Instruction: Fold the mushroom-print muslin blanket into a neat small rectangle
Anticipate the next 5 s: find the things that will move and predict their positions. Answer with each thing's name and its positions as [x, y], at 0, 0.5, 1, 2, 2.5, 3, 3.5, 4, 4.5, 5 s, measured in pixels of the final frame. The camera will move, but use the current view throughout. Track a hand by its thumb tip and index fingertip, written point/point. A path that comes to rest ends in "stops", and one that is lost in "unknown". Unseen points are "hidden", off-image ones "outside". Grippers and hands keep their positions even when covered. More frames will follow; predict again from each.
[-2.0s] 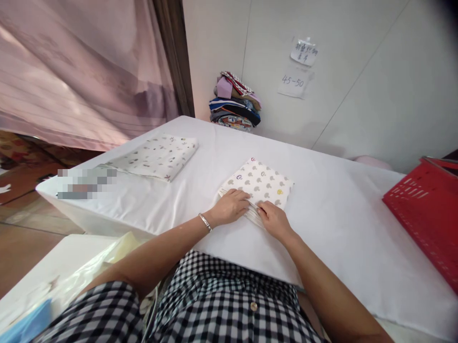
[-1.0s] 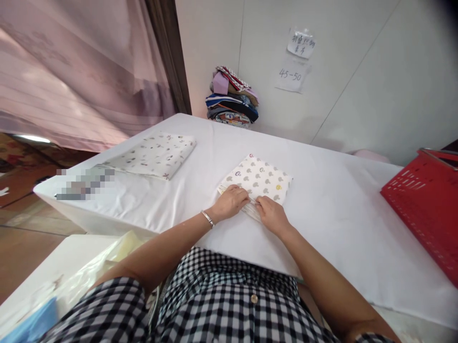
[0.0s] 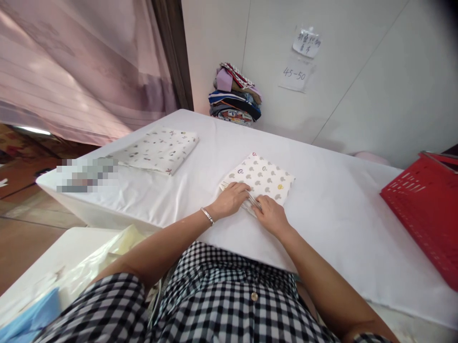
left hand: [246, 197]/[247, 199] [244, 197]/[246, 196] [244, 204]/[245, 205] [244, 201]/[245, 203] [247, 199]/[247, 201] [242, 205]/[247, 196] [240, 197]/[244, 194] [234, 194]/[238, 196] [232, 198]/[238, 196] [232, 200]/[238, 195]
right hand: [255, 207]/[256, 204] [256, 206]/[254, 204] [256, 206]/[254, 204] [253, 209]/[254, 205] [254, 208]/[255, 205] [253, 210]/[252, 209] [256, 209]/[252, 201] [252, 211]/[248, 204] [248, 215]/[248, 204] [255, 212]/[250, 204]

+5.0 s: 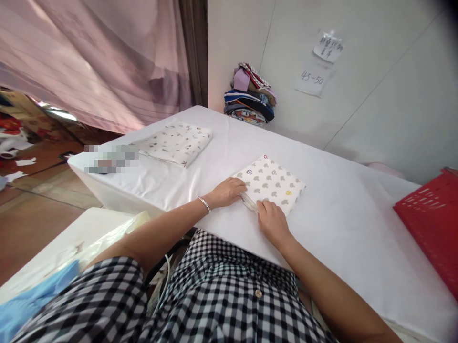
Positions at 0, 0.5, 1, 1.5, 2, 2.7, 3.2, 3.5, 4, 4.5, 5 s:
left hand: [243, 197]/[249, 193] [254, 202]/[257, 198] [256, 203]/[258, 199] [254, 198]/[256, 200] [250, 203]/[255, 198] [258, 208]/[260, 202] [257, 206]/[258, 203] [257, 206]/[256, 205] [258, 205]/[256, 208] [263, 201]/[268, 192] [255, 193]/[257, 182]
right hand: [264, 211]/[260, 202] [275, 213]/[274, 206] [272, 211]/[272, 205] [276, 212]/[271, 203] [276, 214]/[271, 204] [274, 217]/[271, 207] [274, 213]/[270, 208] [275, 214]/[271, 211] [277, 215]/[269, 212] [280, 205]/[273, 203] [271, 199]/[271, 188]

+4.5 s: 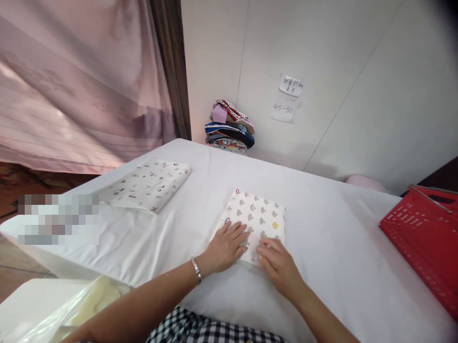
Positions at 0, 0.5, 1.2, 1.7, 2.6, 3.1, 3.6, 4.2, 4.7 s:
white mushroom-print muslin blanket: [253, 226] [254, 228] [254, 229] [267, 225] stops
left hand: [245, 248]/[251, 234] [237, 237]/[239, 223] [228, 227]/[226, 216] [240, 244]/[243, 234] [228, 215]/[236, 209] [227, 215]/[232, 208] [228, 217]/[234, 210] [230, 215]/[236, 215] [228, 216]/[235, 215]
right hand: [263, 254]/[256, 250] [256, 241]/[255, 226] [278, 244]/[279, 227] [273, 225]/[269, 217] [271, 266]/[264, 248] [250, 238]/[246, 237] [243, 224]/[241, 226] [244, 226]/[240, 228] [242, 228]/[241, 226]

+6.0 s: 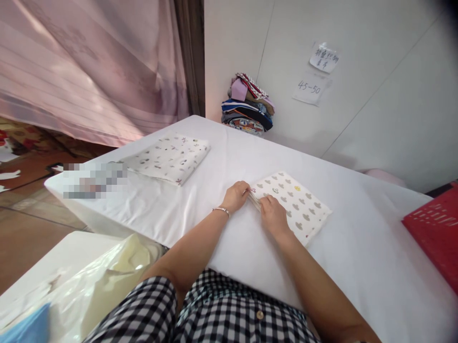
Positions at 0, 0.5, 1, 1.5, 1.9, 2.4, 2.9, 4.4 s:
left hand: [246, 191]/[250, 192] [248, 196]/[255, 193] [249, 194]/[255, 192] [248, 195]/[252, 194] [247, 196]/[252, 190] [247, 195]/[253, 191] [250, 210]/[253, 206] [279, 230]/[279, 231]
right hand: [263, 205]/[260, 204] [264, 204]/[261, 203] [263, 208]/[262, 205] [265, 210]/[261, 206] [268, 215]/[261, 205] [297, 243]/[288, 230] [316, 243]/[305, 231] [299, 231]/[293, 222]

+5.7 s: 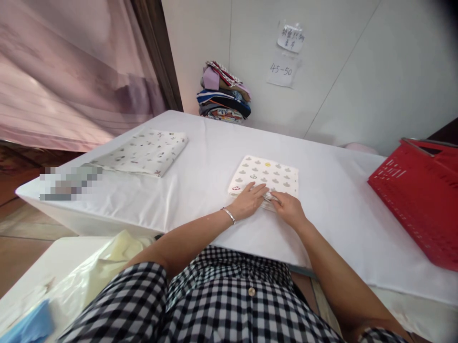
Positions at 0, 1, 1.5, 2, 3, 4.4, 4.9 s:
left hand: [261, 199]/[263, 200] [260, 200]/[265, 200] [263, 201]/[266, 201] [264, 204]/[264, 205] [263, 206]/[263, 209] stops
right hand: [274, 200]/[269, 194] [274, 200]/[269, 195] [274, 200]/[268, 196] [276, 196]/[269, 192] [242, 175]/[242, 165] [249, 157]/[253, 162] [274, 166]/[280, 172]

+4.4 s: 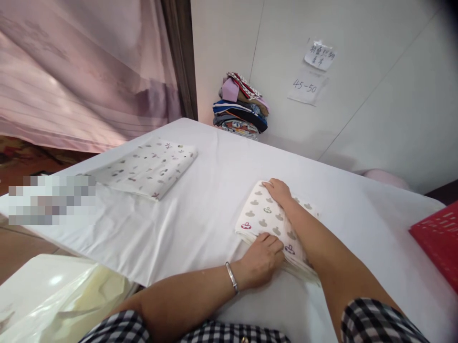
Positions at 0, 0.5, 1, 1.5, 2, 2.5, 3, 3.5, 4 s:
white mushroom-print muslin blanket: [278, 222] [281, 225] [282, 222] [282, 222] [283, 226] [283, 225] [282, 224] [283, 223] [286, 227]
left hand: [277, 259]/[277, 262] [275, 259]/[277, 260] [274, 256]/[280, 259] [273, 255]/[281, 258] [271, 255]/[278, 255] [294, 263]/[294, 260] [298, 268]/[304, 268] [307, 276]/[303, 272] [244, 237]/[249, 231]
right hand: [264, 182]/[268, 188] [294, 198]/[299, 206] [308, 205]/[309, 205] [305, 279]/[300, 258] [319, 283]/[315, 263] [326, 273]/[317, 257] [322, 274]/[311, 257] [309, 281]/[307, 258] [306, 282]/[301, 261]

